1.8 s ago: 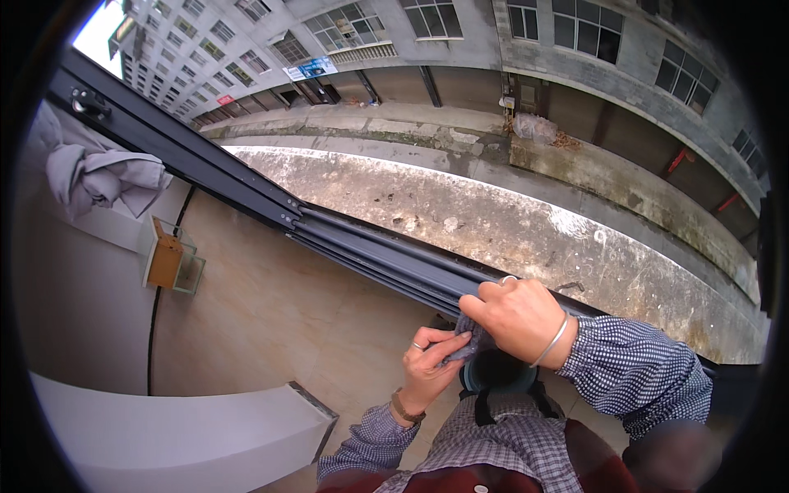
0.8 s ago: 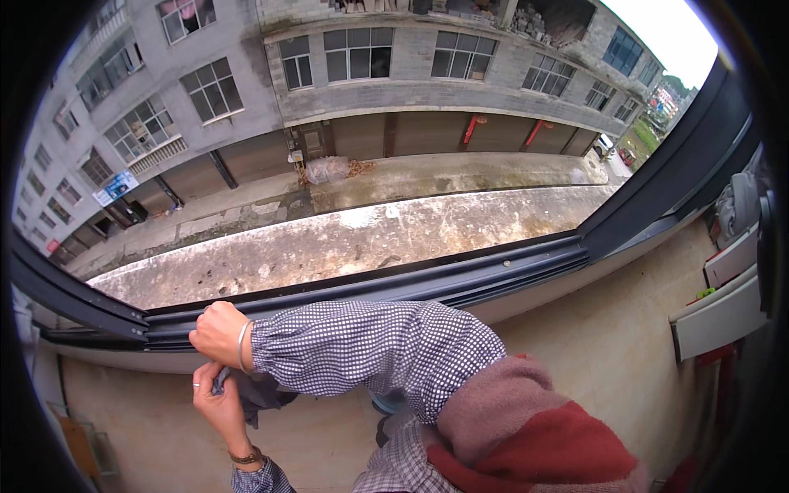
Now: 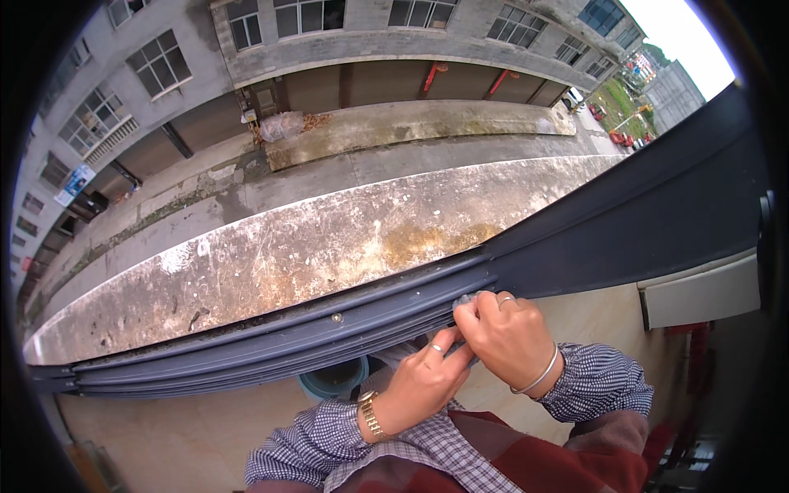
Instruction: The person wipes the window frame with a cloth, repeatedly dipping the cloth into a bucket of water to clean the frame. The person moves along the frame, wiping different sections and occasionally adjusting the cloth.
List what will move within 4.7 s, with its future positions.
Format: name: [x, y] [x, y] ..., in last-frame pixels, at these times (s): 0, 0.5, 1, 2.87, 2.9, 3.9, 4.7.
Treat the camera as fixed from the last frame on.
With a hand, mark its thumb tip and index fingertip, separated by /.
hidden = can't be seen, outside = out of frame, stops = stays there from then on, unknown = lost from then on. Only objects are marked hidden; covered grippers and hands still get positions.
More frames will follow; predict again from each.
gray cleaning cloth: [464, 308] [455, 343] [346, 398] [504, 343] [506, 343] [511, 345] [507, 359]
small thin screwdriver: hidden hidden [413, 384] [512, 317] [514, 311] [511, 308] hidden
left hand: [462, 368]/[471, 345] [443, 382]/[461, 359] [353, 412]/[343, 399] [504, 328]/[518, 324] [505, 329]/[519, 325] [510, 320]/[529, 319] [514, 318]/[533, 322]
right hand: [473, 321]/[481, 318] [469, 313]/[473, 311] [408, 393]/[408, 380] [530, 328]/[519, 314] [532, 328]/[521, 314] [527, 328]/[518, 312] [518, 307]/[517, 306]

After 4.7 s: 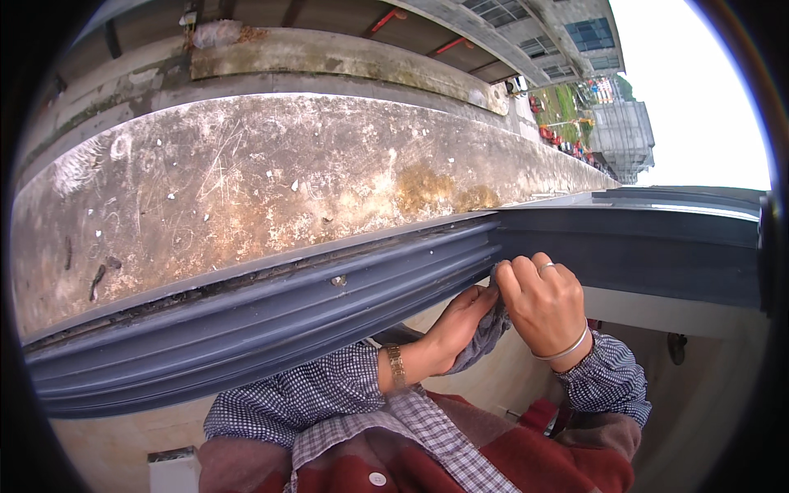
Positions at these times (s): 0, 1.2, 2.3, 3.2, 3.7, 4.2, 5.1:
gray cleaning cloth: [487, 330] [484, 322] [380, 356] [416, 386] [479, 338] [463, 324] [483, 334]
small thin screwdriver: hidden hidden hidden [456, 355] [512, 332] [525, 320] [515, 294]
left hand: [491, 289]/[505, 295] [490, 290]/[499, 303] [371, 368]/[379, 370] [394, 389]/[442, 380] [479, 327]/[480, 322] [464, 319]/[472, 300] [487, 300]/[500, 321]
right hand: [512, 282]/[516, 282] [512, 268]/[516, 273] [416, 312]/[425, 309] [429, 370]/[428, 356] [522, 307]/[518, 296] [513, 321]/[534, 292] [516, 303]/[524, 295]

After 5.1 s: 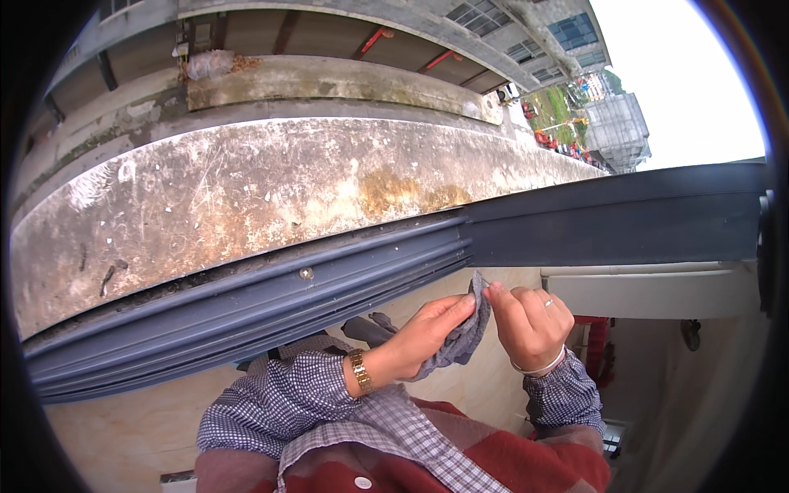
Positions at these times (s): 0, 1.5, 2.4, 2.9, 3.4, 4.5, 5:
gray cleaning cloth: [466, 329] [392, 337] [195, 414] [409, 351] [396, 339] [316, 365] [288, 358]
small thin screwdriver: [489, 285] hidden [156, 390] [421, 309] [405, 293] [302, 329] [331, 327]
left hand: [466, 295]/[482, 316] [382, 313]/[405, 308] [203, 436]/[205, 397] [399, 363]/[415, 343] [388, 350]/[402, 333] [299, 382]/[314, 362] [297, 384]/[291, 354]
right hand: [492, 294]/[498, 285] [440, 283]/[440, 287] [166, 388]/[161, 389] [431, 311]/[440, 312] [417, 290]/[432, 289] [307, 331]/[321, 334] [336, 333]/[344, 335]

